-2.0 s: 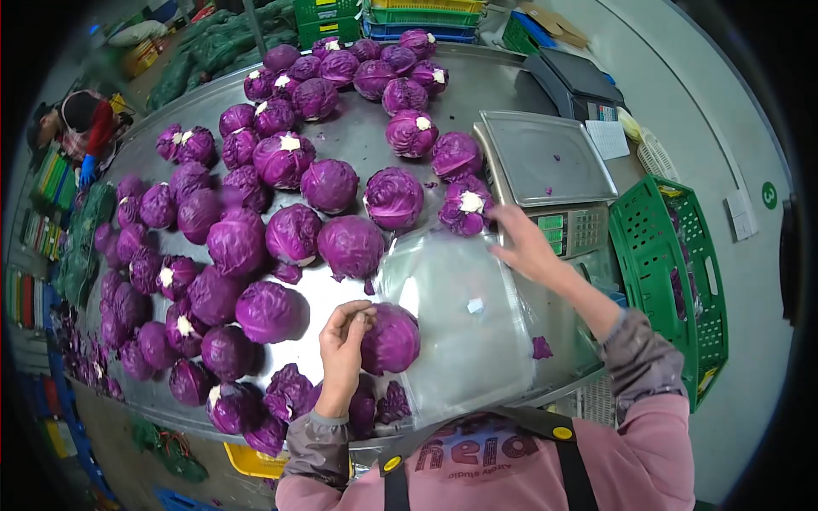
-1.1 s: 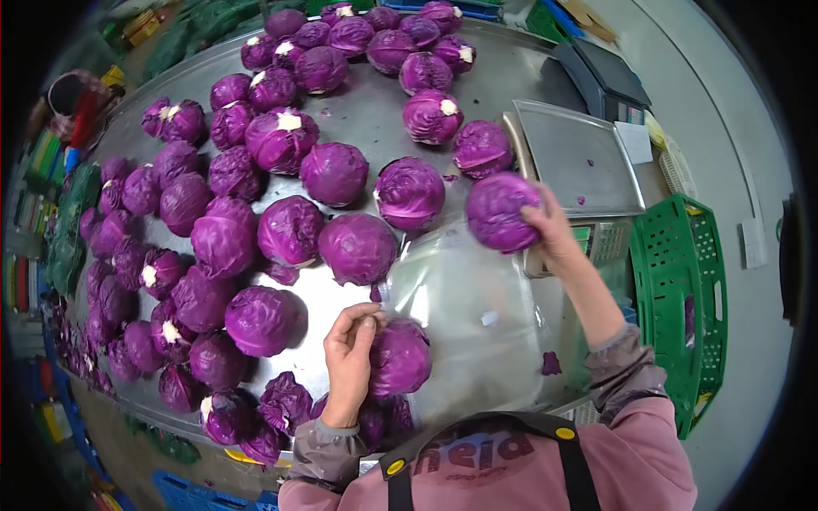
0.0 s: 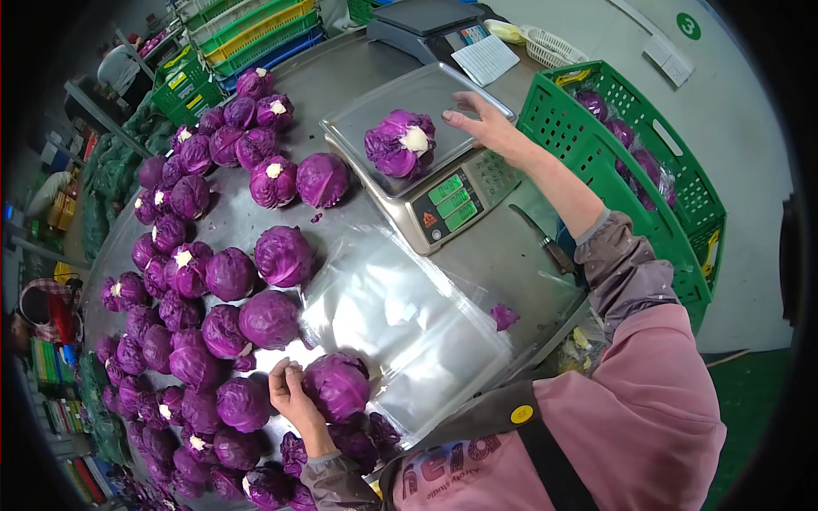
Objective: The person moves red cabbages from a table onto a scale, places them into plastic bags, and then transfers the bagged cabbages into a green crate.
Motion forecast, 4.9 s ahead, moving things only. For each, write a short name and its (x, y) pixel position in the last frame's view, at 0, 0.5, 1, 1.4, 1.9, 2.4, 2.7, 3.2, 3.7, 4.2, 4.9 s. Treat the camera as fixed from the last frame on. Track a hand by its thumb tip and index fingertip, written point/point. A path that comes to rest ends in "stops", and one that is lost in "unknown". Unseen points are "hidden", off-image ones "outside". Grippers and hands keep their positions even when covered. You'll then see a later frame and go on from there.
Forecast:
red cabbage with white stem: (400, 144) (399, 146) (464, 164) (506, 264) (527, 294) stops
veined red cabbage: (226, 331) (226, 331) (224, 334) (219, 332) (223, 312) (401, 150) (433, 132) (439, 134) (439, 131) (484, 167) (499, 245)
clear plastic bag: (396, 326) (396, 326) (396, 326) (396, 326) (396, 326) (396, 326) (396, 326) (396, 326) (396, 326) (402, 327) (418, 325)
left hand: (288, 369)/(288, 361) (292, 367)/(289, 362) (234, 336)/(226, 357) (212, 340)/(218, 344) (213, 341)/(210, 310) (367, 352)/(348, 321) (437, 393)/(434, 372) (435, 394)/(434, 377) (436, 389)/(433, 379) (422, 372)/(415, 369) (425, 362)/(422, 362)
right hand: (446, 117)/(455, 96) (406, 153)/(413, 104) (489, 145)/(469, 143) (510, 278)/(504, 235) (362, 314)/(338, 235) (398, 150)/(408, 108) (415, 141)/(424, 95) (473, 111)/(476, 88) (446, 123)/(450, 81) (503, 161)/(481, 128) (539, 320)/(523, 274)

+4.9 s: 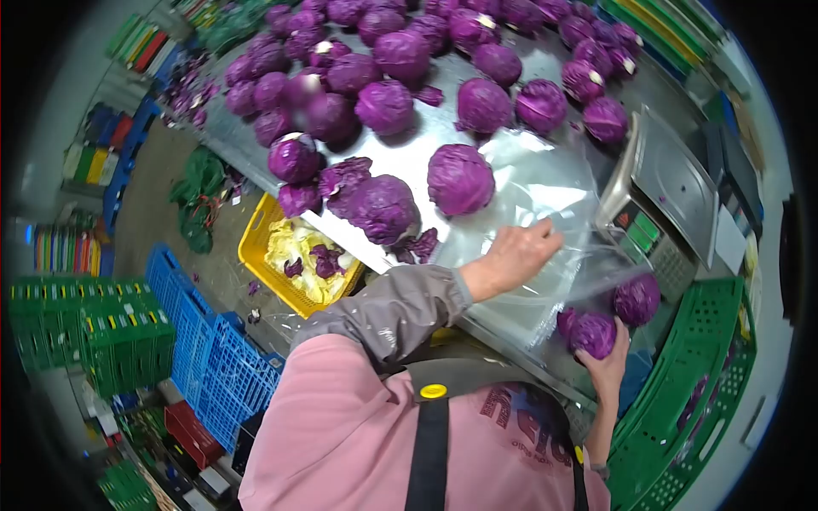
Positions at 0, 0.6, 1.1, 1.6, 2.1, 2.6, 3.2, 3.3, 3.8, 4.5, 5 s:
red cabbage with white stem: (592, 335) (621, 354) (560, 331) (550, 332) (523, 316) (538, 304) (553, 290) (560, 272) (534, 200) (536, 182) (549, 210)
smooth red cabbage: (605, 120) (605, 120) (605, 120) (605, 120) (605, 120) (605, 120) (605, 120) (605, 120) (605, 120) (611, 106) (675, 174)
clear plastic bag: (543, 243) (573, 236) (562, 282) (546, 292) (538, 299) (551, 294) (569, 307) (577, 303) (562, 252) (566, 241) (546, 277)
left hand: (545, 247)/(546, 243) (546, 244)/(552, 240) (570, 304)/(574, 300) (544, 316)/(562, 298) (525, 281)/(532, 277) (537, 256)/(546, 255) (544, 221)/(553, 221) (557, 199)/(567, 200) (556, 193)/(563, 200) (558, 183)/(562, 197) (553, 221)/(560, 232)
right hand: (582, 354)/(618, 319) (640, 353)/(631, 331) (582, 332)/(585, 300) (569, 319)/(566, 308) (570, 327)/(566, 324) (591, 322)/(578, 337) (675, 318)/(651, 345) (685, 341)/(654, 366) (653, 157)/(642, 164) (610, 116)/(619, 92) (674, 172)/(698, 165)

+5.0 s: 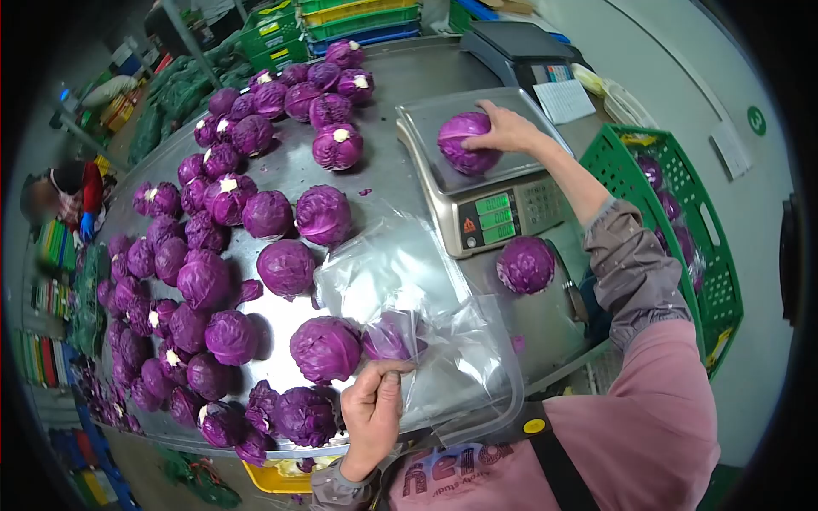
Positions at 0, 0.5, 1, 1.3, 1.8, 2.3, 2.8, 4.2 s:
red cabbage with white stem: (392, 340) (413, 337) (409, 328) (401, 333) (364, 348) (338, 339) (329, 310) (274, 359)
smooth red cabbage: (469, 143) (462, 144) (461, 143) (462, 144) (528, 327) (541, 324) stops
red cabbage with cut stem: (337, 147) (337, 147) (337, 147) (337, 147) (337, 147) (337, 147) (337, 145) (348, 165)
clear plastic bag: (447, 364) (455, 367) (456, 357) (455, 353) (438, 366) (404, 348) (387, 316) (309, 354)
left hand: (395, 372)/(410, 368) (384, 371)/(399, 370) (382, 362)/(395, 361) (385, 363)/(397, 365) (397, 366)/(410, 356) (385, 370)/(397, 355) (372, 357)/(384, 347) (309, 394)/(320, 388)
right hand: (466, 144)/(481, 104) (470, 117)/(485, 87) (449, 137)/(460, 98) (450, 141)/(456, 115) (537, 352)/(515, 304) (444, 230)/(423, 204) (328, 156)/(343, 121) (208, 241)/(178, 237)

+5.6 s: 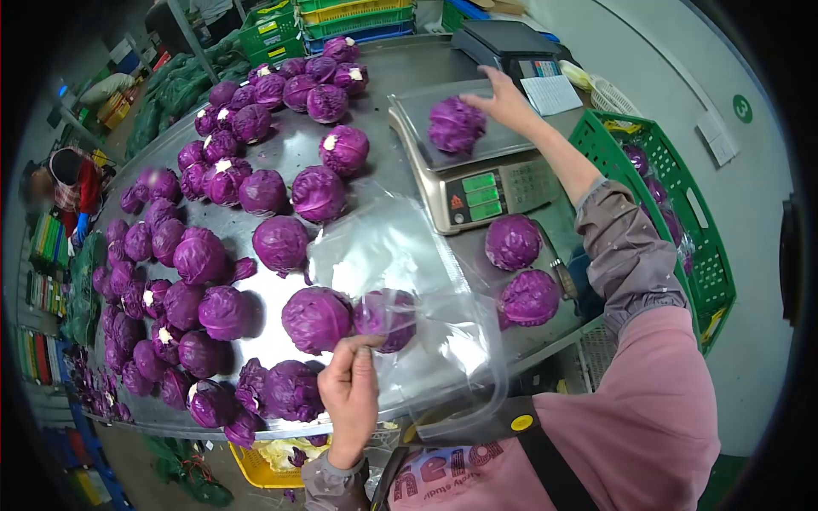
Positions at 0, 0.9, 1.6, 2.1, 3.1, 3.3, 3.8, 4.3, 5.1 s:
red cabbage with white stem: (385, 319) (398, 316) (420, 326) (385, 331) (385, 331) (385, 331) (385, 331) (392, 330) (450, 371)
crinkled red cabbage: (456, 124) (484, 119) (475, 312) (438, 350) (437, 349) (437, 349) (437, 349) (425, 321) (498, 362)
clear plastic bag: (432, 351) (448, 323) (454, 332) (435, 357) (432, 366) (433, 365) (430, 363) (419, 336) (482, 367)
left hand: (365, 350)/(378, 344) (376, 311)/(391, 306) (515, 353)/(516, 338) (443, 405)/(447, 416) (452, 425)/(465, 422) (450, 422)/(462, 422) (416, 423)/(397, 403) (326, 382)/(358, 363) (407, 368)/(436, 396)
right hand: (463, 101)/(482, 65) (521, 91)/(483, 97) (490, 327)/(478, 293) (453, 374)/(438, 329) (477, 428)/(470, 422) (482, 428)/(476, 423) (540, 339)/(516, 338) (491, 263)/(482, 281) (545, 299)/(540, 312)

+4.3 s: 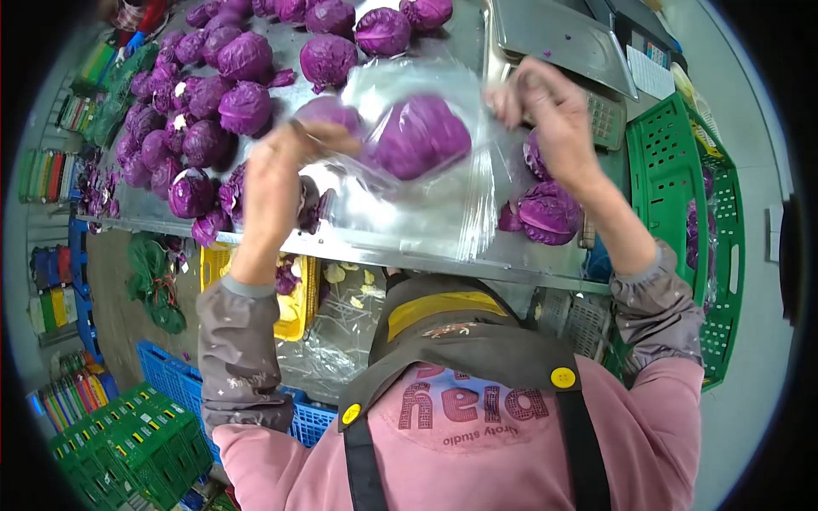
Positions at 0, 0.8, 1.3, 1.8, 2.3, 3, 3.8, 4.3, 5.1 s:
red cabbage with white stem: (394, 143) (434, 225) (433, 238) (427, 240) (398, 228) (725, 239) (662, 243) hidden hidden
crinkled red cabbage: (429, 133) (488, 232) (494, 250) (493, 242) (462, 229) (744, 297) (666, 298) hidden hidden
clear plastic bag: (415, 138) (469, 228) (469, 239) (466, 237) (446, 229) (742, 280) (672, 274) (706, 301) hidden
left hand: (291, 116)/(338, 134) (389, 176)/(405, 234) (442, 162)/(425, 193) (429, 195)/(443, 176) (455, 180)/(461, 170) (758, 215)/(743, 221) (691, 255)/(678, 231) (672, 222)/(672, 217) (225, 220)/(226, 212)
right hand: (521, 75)/(506, 101) (567, 186)/(556, 201) (554, 220)/(545, 234) (532, 237)/(534, 214) (518, 221)/(508, 203) (754, 329)/(755, 315) (687, 308)/(663, 318) (713, 291)/(713, 298) (394, 249)/(389, 246)

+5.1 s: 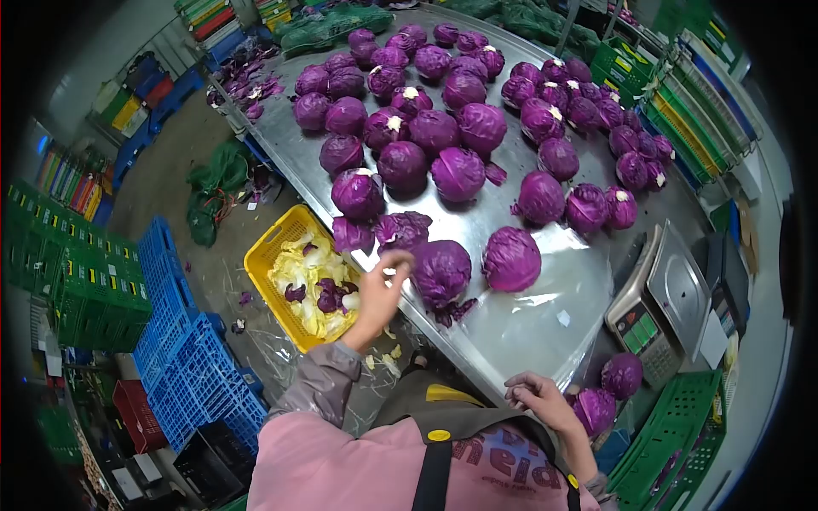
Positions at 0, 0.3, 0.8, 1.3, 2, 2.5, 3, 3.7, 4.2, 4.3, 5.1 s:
dark red cabbage: (341, 155) (341, 155) (336, 139) (546, 231) (695, 340) (696, 345) (688, 328) (690, 318) (698, 330) (702, 339) (607, 426)
small red cabbage: (312, 112) (312, 112) (312, 112) (312, 112) (312, 112) (305, 116) (327, 87) (512, 114) (692, 281) (684, 288) (689, 291)
left hand: (405, 267)/(409, 260) (342, 161)/(311, 144) (326, 131)/(320, 131) (473, 190)/(481, 135) (325, 110)/(308, 106) (304, 102)/(289, 108) (324, 103)/(316, 76) (497, 80)/(491, 83) (695, 286)/(692, 245) (688, 289)/(688, 248) (512, 363)/(528, 358)
right hand: (514, 392)/(508, 385) (513, 365)/(508, 363) (514, 319)/(508, 319) (588, 219)/(564, 215) (708, 323)/(703, 335) (708, 335)/(709, 342) (702, 316)/(707, 329) (696, 302)/(718, 312) (709, 321)/(708, 324) (716, 340)/(711, 336) (635, 433)/(623, 414)

